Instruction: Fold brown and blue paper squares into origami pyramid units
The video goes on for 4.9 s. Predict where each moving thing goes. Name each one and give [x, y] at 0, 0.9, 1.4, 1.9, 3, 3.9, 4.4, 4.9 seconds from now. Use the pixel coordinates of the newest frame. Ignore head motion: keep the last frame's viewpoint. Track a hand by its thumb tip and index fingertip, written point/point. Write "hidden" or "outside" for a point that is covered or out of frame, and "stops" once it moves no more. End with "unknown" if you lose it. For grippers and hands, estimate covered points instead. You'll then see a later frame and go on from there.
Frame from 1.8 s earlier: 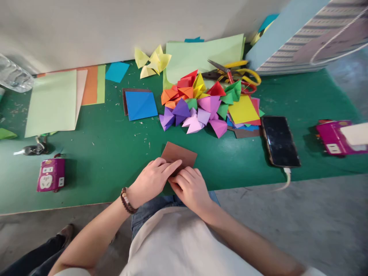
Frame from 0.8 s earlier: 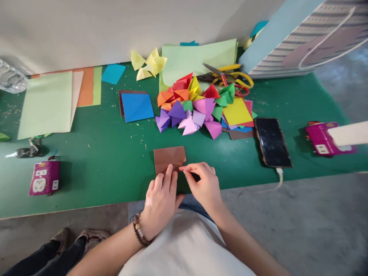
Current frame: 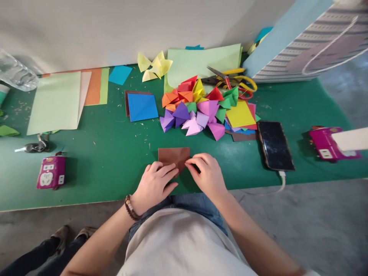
left hand: [176, 183]/[178, 171] [176, 188]/[179, 174] [175, 187]/[175, 167] [173, 198]/[175, 177] [175, 200]/[179, 178] [184, 202]/[180, 177] stops
right hand: [188, 164]/[187, 165] [201, 157]/[192, 146] [194, 173]/[186, 174] [185, 174]/[185, 172] [181, 166]/[186, 168] [178, 163]/[181, 165] [183, 167]/[184, 171] [180, 172]/[182, 176]

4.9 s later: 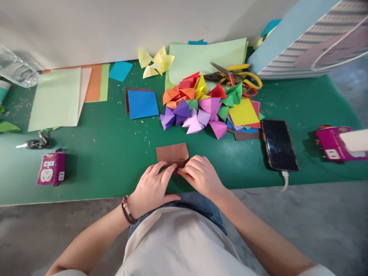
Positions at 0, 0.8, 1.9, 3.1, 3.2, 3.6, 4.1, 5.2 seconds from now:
left hand: [182, 200]/[176, 166] [185, 198]/[180, 173] [169, 198]/[172, 174] [168, 203]/[170, 176] [167, 203]/[169, 175] [166, 204]/[169, 177] [171, 205]/[173, 174] [180, 200]/[176, 169]
right hand: [179, 171]/[181, 175] [187, 168]/[186, 170] [192, 159]/[183, 157] [180, 171]/[179, 171] [178, 168]/[180, 169] stops

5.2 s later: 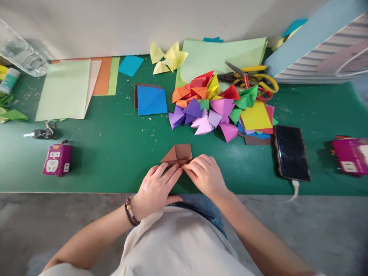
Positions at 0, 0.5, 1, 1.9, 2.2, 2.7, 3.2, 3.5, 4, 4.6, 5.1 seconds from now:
brown paper square: [178, 157] [178, 158] [174, 159] [174, 158] [183, 162] [181, 171] [181, 169] [179, 168] stops
left hand: [183, 200]/[181, 169] [183, 197]/[178, 166] [192, 201]/[182, 175] [189, 201]/[181, 175] [174, 199]/[176, 178] [173, 193]/[170, 169] [180, 206]/[179, 182] [177, 207]/[180, 185] [178, 210]/[179, 184] [178, 209]/[182, 183] [180, 209]/[182, 182]
right hand: [184, 167]/[186, 171] [179, 178]/[183, 185] [189, 173]/[187, 173] [194, 156]/[193, 157] [202, 157]/[189, 152] [199, 179]/[187, 178] [193, 181]/[190, 180] [185, 173]/[191, 175] stops

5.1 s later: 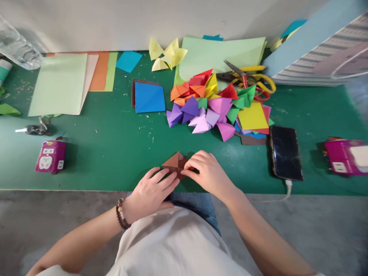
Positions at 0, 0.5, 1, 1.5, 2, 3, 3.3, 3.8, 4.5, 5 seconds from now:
brown paper square: [176, 165] [176, 164] [177, 166] [178, 165] [178, 166] [177, 165] [177, 165] [177, 165] [177, 165] [181, 138]
left hand: [175, 207]/[179, 180] [173, 208]/[179, 181] [174, 204]/[180, 180] [174, 203]/[177, 180] [174, 204]/[174, 184] [179, 203]/[178, 181] [178, 202]/[179, 179] [178, 204]/[179, 180] [178, 203]/[180, 180] [168, 142]/[161, 121]
right hand: [182, 171]/[188, 172] [182, 170]/[188, 172] [185, 171]/[185, 166] [183, 178]/[185, 185] [181, 181]/[182, 187] [188, 182]/[186, 185] [189, 177]/[190, 180] [196, 168]/[199, 172] [195, 163]/[194, 159] [188, 134]/[188, 125]

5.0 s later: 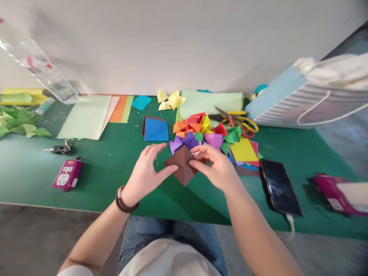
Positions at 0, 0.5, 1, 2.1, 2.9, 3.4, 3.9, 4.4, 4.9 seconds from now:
brown paper square: [184, 165] [183, 120] [184, 130] [178, 139] [176, 126] [174, 124] [174, 124] [174, 118] [182, 121]
left hand: [174, 167]/[168, 150] [169, 119]/[158, 133] [176, 127]/[179, 129] [171, 113]/[160, 137] [166, 109]/[166, 128] [171, 111]/[176, 127] [172, 113]/[175, 128] [172, 112]/[175, 124] [173, 118]/[176, 123]
right hand: [190, 162]/[190, 154] [192, 121]/[187, 104] [197, 113]/[191, 113] [188, 124]/[179, 124] [192, 119]/[190, 108] [180, 119]/[183, 104] [186, 115]/[183, 101] [196, 108]/[191, 95] [235, 109]/[252, 106]

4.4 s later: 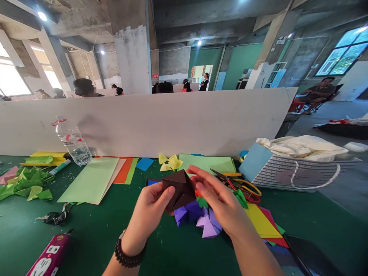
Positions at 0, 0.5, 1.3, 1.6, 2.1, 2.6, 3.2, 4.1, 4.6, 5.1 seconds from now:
brown paper square: [179, 190] [186, 194] [183, 189] [181, 189] [182, 193] [184, 193] [182, 194] [182, 192] [179, 202] [180, 202]
left hand: [177, 187]/[180, 194] [178, 193]/[181, 194] [178, 187]/[180, 187] [179, 187]/[181, 192] [179, 197]/[180, 194] [171, 196]/[174, 183] [176, 185]/[184, 197] [174, 189]/[172, 205] [171, 187]/[173, 206] [176, 203]/[182, 206]
right hand: [196, 182]/[190, 169] [225, 187]/[238, 184] [197, 186]/[191, 181] [195, 189]/[193, 187] [196, 192]/[196, 191] [190, 193]/[191, 186] [191, 193]/[185, 175] [190, 190]/[184, 173] [192, 197]/[174, 192] [198, 203]/[172, 195]

